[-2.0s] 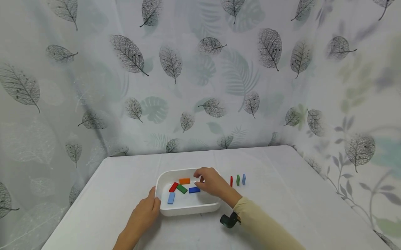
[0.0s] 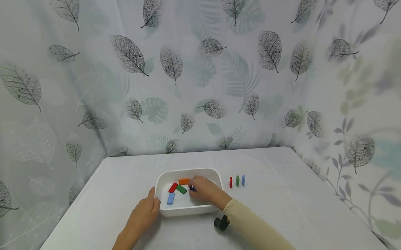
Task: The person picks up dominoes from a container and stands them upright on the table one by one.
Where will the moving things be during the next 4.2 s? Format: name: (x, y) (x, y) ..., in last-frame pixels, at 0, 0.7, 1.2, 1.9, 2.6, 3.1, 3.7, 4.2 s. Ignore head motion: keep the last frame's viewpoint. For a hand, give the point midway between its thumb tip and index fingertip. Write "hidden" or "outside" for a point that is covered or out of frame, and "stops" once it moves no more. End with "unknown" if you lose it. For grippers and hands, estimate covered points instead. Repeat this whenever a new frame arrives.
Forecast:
dark blue domino: (192, 189) (192, 188) (192, 186) (194, 183) (198, 177) (203, 174) (213, 171) (220, 171)
right hand: (191, 192) (190, 191) (191, 189) (192, 184) (196, 178) (202, 175) (212, 172) (220, 171)

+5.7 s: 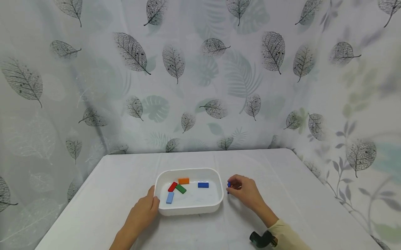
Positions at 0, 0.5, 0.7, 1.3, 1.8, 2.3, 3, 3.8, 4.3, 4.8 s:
right hand: (229, 187) (229, 190) (229, 191) (231, 191) (232, 189) (221, 184) (201, 182) (201, 188) (203, 191) (202, 193)

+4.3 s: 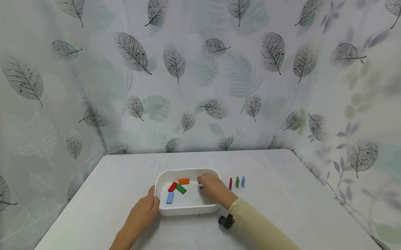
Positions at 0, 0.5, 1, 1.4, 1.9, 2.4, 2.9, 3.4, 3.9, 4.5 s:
dark blue domino: (201, 187) (202, 187) (201, 186) (200, 182) (201, 180) (203, 178) (207, 176) (213, 177) (222, 177) (230, 179)
right hand: (201, 189) (201, 191) (200, 190) (198, 185) (199, 181) (201, 179) (206, 176) (212, 176) (221, 176) (231, 178)

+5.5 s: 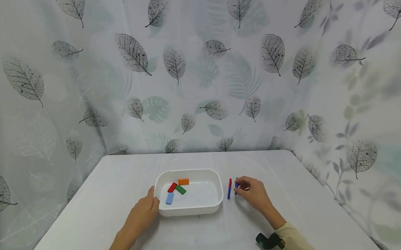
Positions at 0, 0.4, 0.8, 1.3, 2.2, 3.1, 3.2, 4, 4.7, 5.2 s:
right hand: (236, 186) (236, 189) (236, 190) (236, 190) (237, 185) (203, 182) (200, 182) (182, 184) (179, 187) (183, 193)

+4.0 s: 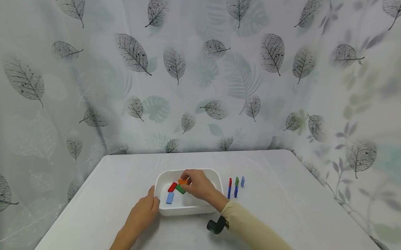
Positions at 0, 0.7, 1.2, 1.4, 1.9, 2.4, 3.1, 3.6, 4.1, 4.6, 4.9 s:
green domino: (180, 189) (180, 189) (179, 189) (180, 190) (180, 189) (181, 188) (185, 186) (186, 183) (189, 179) (192, 177) (197, 175)
right hand: (182, 183) (180, 186) (183, 192) (183, 191) (181, 191) (181, 192) (184, 190) (185, 186) (188, 181) (191, 179) (196, 177)

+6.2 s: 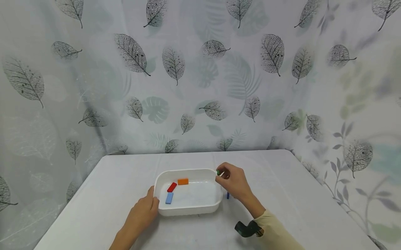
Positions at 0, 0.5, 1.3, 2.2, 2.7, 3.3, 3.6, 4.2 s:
green domino: (219, 174) (227, 173) (238, 176) (242, 186) (241, 190) stops
right hand: (219, 175) (227, 174) (237, 177) (242, 186) (242, 190) (242, 191) (241, 191) (241, 187)

